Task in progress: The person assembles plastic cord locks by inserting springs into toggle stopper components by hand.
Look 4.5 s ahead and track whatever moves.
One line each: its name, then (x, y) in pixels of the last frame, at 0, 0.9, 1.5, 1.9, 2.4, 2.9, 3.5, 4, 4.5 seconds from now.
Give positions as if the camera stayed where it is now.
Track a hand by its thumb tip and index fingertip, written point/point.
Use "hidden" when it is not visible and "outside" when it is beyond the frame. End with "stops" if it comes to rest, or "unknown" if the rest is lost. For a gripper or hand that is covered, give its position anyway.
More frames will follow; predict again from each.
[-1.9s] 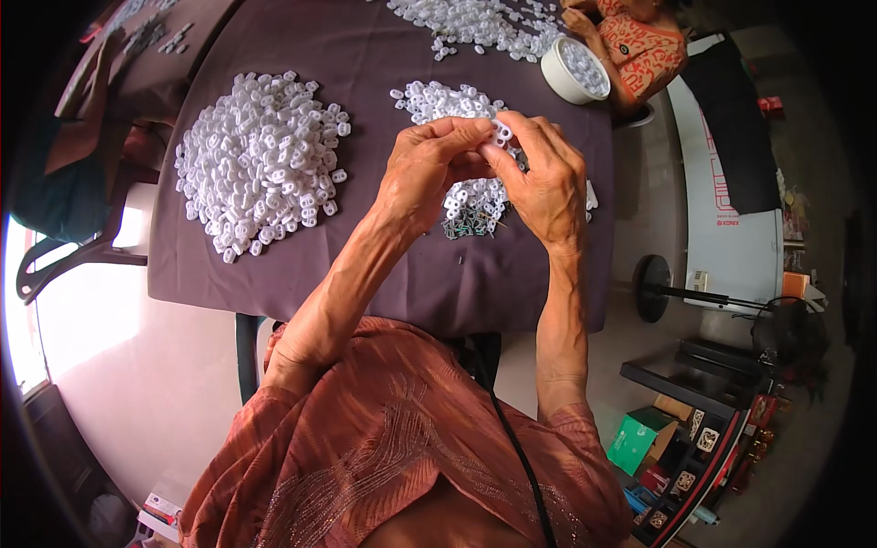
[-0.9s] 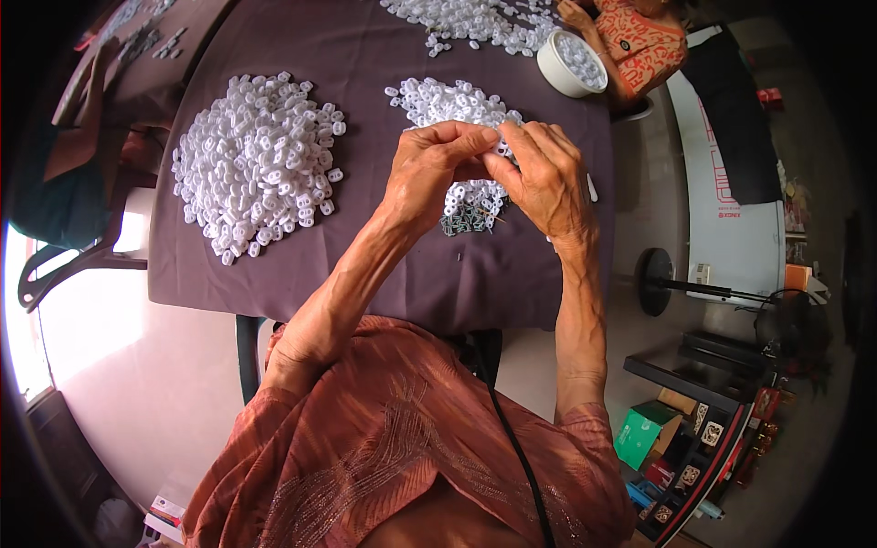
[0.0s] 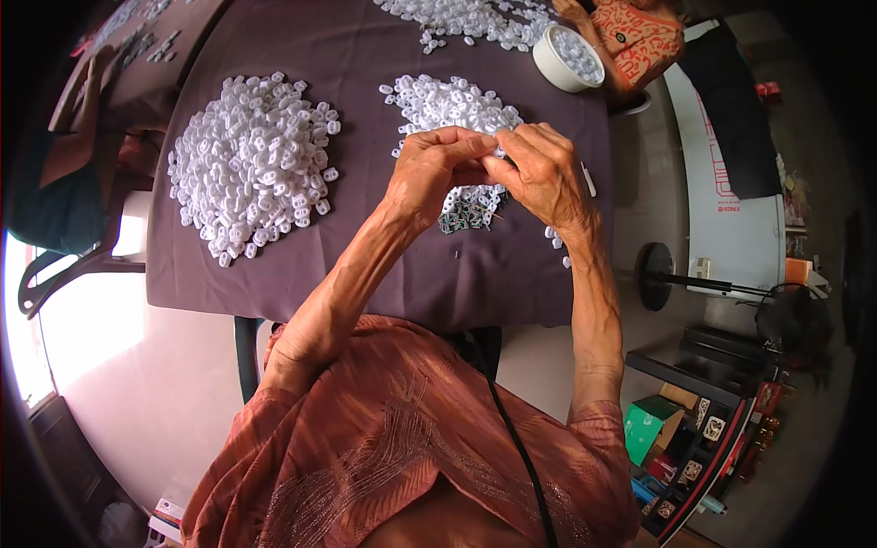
white cord lock plunger: hidden hidden hidden hidden hidden hidden (424, 141) (510, 125) (510, 136)
left hand: (485, 137)/(490, 148) (474, 129)/(480, 139) (266, 128)/(265, 121) (338, 155)/(337, 144) (403, 164)/(399, 157) (399, 165)/(397, 157) (423, 143)/(421, 142) (503, 124)/(507, 114) (507, 135)/(512, 124)
right hand: (494, 158)/(506, 147) (501, 144)/(504, 134) (474, 174)/(473, 170) (456, 200)/(457, 192) (458, 225)/(461, 219) (459, 254)/(463, 249) (476, 233)/(477, 231) (540, 135)/(539, 102) (534, 145)/(526, 96)

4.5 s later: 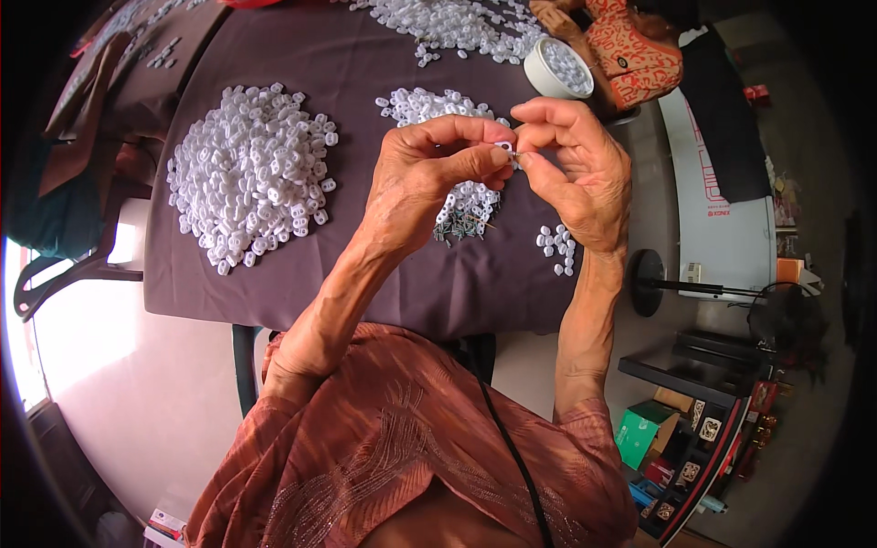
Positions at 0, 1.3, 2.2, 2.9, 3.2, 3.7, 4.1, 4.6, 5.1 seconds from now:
white cord lock plunger: (504, 148) (499, 141) (488, 137) (480, 124) (489, 134) (477, 129) (421, 101) stops
small metal spring: (515, 159) (507, 149) (497, 143) (490, 127) (496, 135) (456, 109) (422, 90) stops
left hand: (502, 148)/(506, 137) (494, 147)/(495, 131) (485, 138)/(489, 129) (470, 127)/(474, 117) (484, 137)/(486, 134) (477, 133)/(479, 138) (410, 99)/(417, 99) (403, 95)/(409, 95) (404, 95)/(411, 98)
right hand: (527, 157)/(519, 110) (518, 148)/(505, 112) (507, 136)/(502, 102) (497, 134)/(501, 125) (500, 138)/(504, 133) (488, 123)/(486, 119) (455, 163)/(450, 160) (410, 174)/(412, 174) (402, 169)/(404, 166)

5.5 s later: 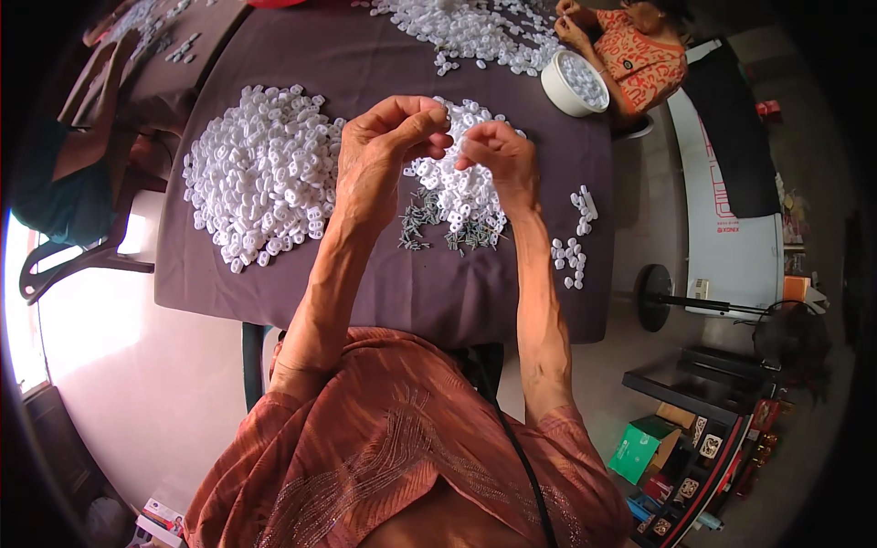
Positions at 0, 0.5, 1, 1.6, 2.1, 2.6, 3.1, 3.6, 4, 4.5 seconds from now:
white cord lock plunger: (445, 116) (498, 150) (501, 152) (506, 156) (510, 159) (507, 159) (504, 159) (506, 159) (502, 157) (489, 136)
white cord lock housing: hidden (527, 137) (514, 149) (532, 149) (519, 147) (516, 150) (518, 152) (520, 151) (525, 165) (471, 269)
left hand: (436, 112)/(443, 116) (490, 149)/(494, 151) (494, 146)/(499, 154) unknown
right hand: (464, 148)/(464, 143) (528, 139)/(527, 125) (517, 155)/(519, 142) (544, 148)/(539, 138) (536, 147)/(535, 135) (528, 151)/(526, 139) (526, 153)/(523, 139) (528, 152)/(525, 138) (540, 163)/(533, 150) (480, 256)/(477, 248)

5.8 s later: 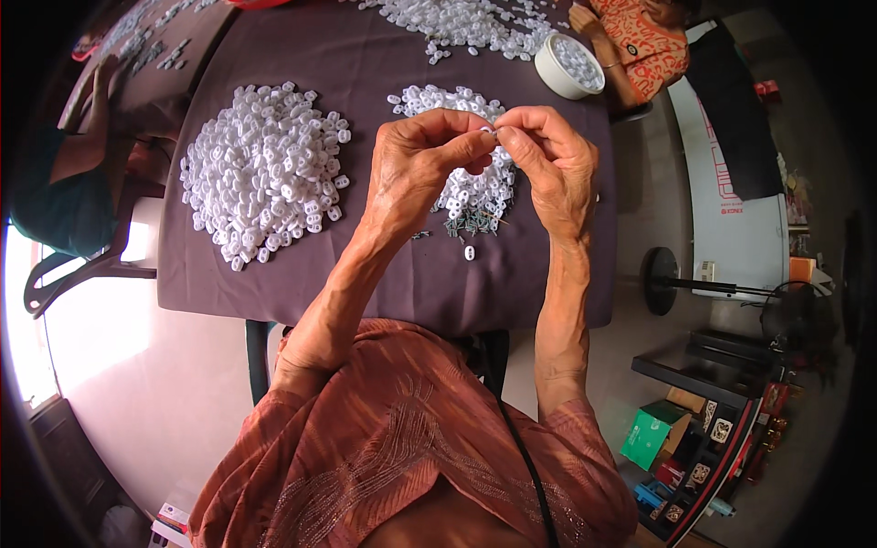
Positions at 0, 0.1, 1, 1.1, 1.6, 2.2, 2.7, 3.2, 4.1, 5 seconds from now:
white cord lock plunger: (486, 132) (487, 135) (467, 115) (470, 114) (492, 138) (487, 128) (491, 135) stops
white cord lock housing: (469, 252) (469, 252) (466, 253) (471, 242) (528, 144) (507, 125) (528, 130) (503, 119) (499, 123) (494, 127)
small metal spring: (495, 130) (494, 134) (477, 121) (480, 120) (506, 146) (499, 133) hidden hidden hidden hidden
left hand: (490, 136)/(489, 138) (489, 137)/(488, 139) (463, 115)/(467, 113) (468, 118)/(473, 117) (492, 140)/(493, 143) (486, 132)/(490, 131) (491, 140)/(493, 143) (492, 141)/(493, 141) (493, 135)/(494, 136) (491, 137)/(489, 131)
right hand: (503, 131)/(501, 123) (501, 131)/(499, 123) (467, 253)/(477, 249) (473, 244)/(479, 243) (535, 151)/(531, 128) (521, 123)/(523, 109) (541, 131)/(537, 120) (526, 119)/(522, 105) (518, 125)/(516, 110) (508, 127)/(509, 114)

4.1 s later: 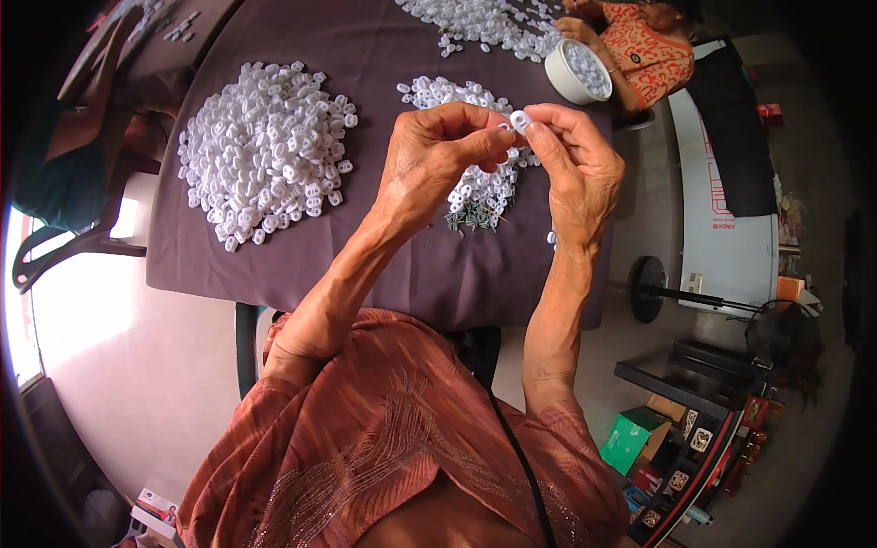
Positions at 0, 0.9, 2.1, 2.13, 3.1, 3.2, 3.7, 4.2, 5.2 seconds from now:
white cord lock housing: (521, 122) (510, 125) (509, 124) (509, 124) (513, 126) (510, 127) (511, 128) (512, 133) (512, 145)
left hand: (508, 134)/(508, 134) (505, 136)/(501, 129) (502, 133)/(499, 127) (503, 133)/(501, 128) (506, 137)/(505, 129) (503, 137)/(503, 129) (495, 132)/(503, 133) (490, 125)/(502, 138) (496, 130)/(499, 143)
right hand: (533, 126)/(531, 111) (522, 127)/(524, 114) (519, 132)/(520, 114) (520, 132)/(521, 114) (524, 129)/(524, 114) (522, 130)/(522, 115) (510, 143)/(519, 118) (508, 145)/(519, 119) (500, 156)/(513, 127)

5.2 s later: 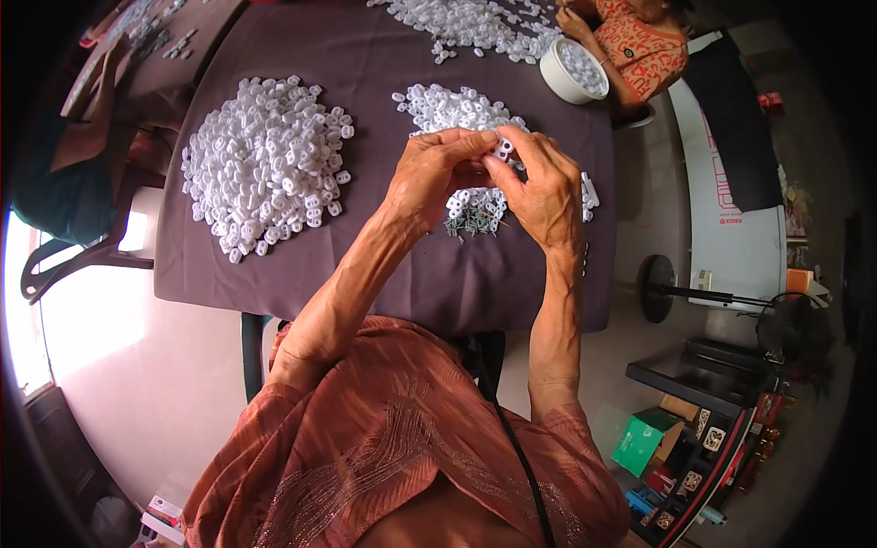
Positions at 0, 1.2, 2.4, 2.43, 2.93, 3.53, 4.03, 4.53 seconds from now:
white cord lock plunger: (497, 147) (503, 155) (509, 155) (510, 156) (515, 155) stops
white cord lock housing: (504, 148) (508, 157) (516, 157) (516, 157) (521, 156) (524, 159) stops
left hand: (487, 134)/(491, 146) (496, 141)/(500, 152) (499, 147)/(506, 154) (500, 147)/(507, 154) (503, 142)/(511, 156) (507, 146)/(513, 154) stops
right hand: (493, 160)/(503, 130) (497, 168)/(509, 138) (504, 170)/(518, 142) (505, 171)/(519, 142) (510, 167)/(525, 144) stops

